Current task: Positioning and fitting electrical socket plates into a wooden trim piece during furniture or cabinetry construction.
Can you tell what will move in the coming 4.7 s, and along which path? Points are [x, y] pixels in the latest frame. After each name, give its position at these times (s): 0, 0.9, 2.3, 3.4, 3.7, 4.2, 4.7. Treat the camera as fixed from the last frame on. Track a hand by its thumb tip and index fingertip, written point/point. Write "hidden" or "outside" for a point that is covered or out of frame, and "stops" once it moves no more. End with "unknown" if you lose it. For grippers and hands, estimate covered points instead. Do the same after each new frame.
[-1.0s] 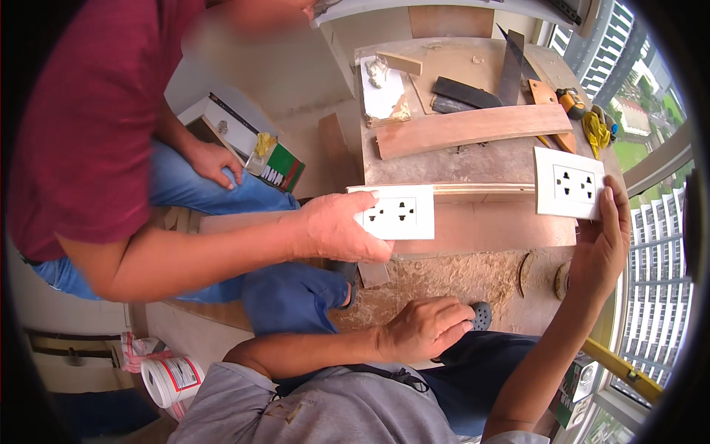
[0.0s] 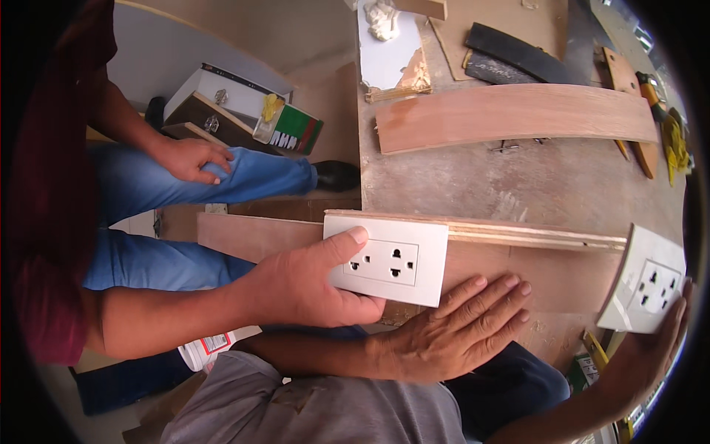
white double socket plate: [650, 283] [683, 249] hidden [671, 242] [671, 246] [668, 244] [603, 269]
left hand: [492, 339]/[522, 305] [400, 181]/[412, 151] [490, 301]/[520, 276] [490, 305]/[514, 276] [493, 307]/[515, 279] [493, 307]/[515, 277] [532, 322]/[545, 277]

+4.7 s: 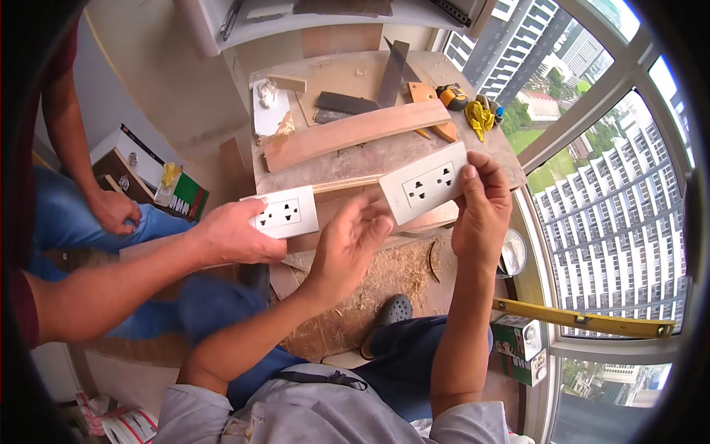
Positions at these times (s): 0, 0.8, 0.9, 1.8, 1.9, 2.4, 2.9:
white double socket plate: [426, 183] [418, 204] [414, 204] [411, 192] stops
left hand: [389, 221]/[389, 204] [392, 205]/[396, 209] [389, 202]/[394, 202] [390, 215]/[368, 191] [392, 239]/[367, 198] [405, 217]/[388, 167] [405, 215]/[388, 166]
right hand: [471, 164]/[470, 153] [452, 195]/[450, 188] [448, 194]/[445, 188] [438, 183]/[442, 178] stops

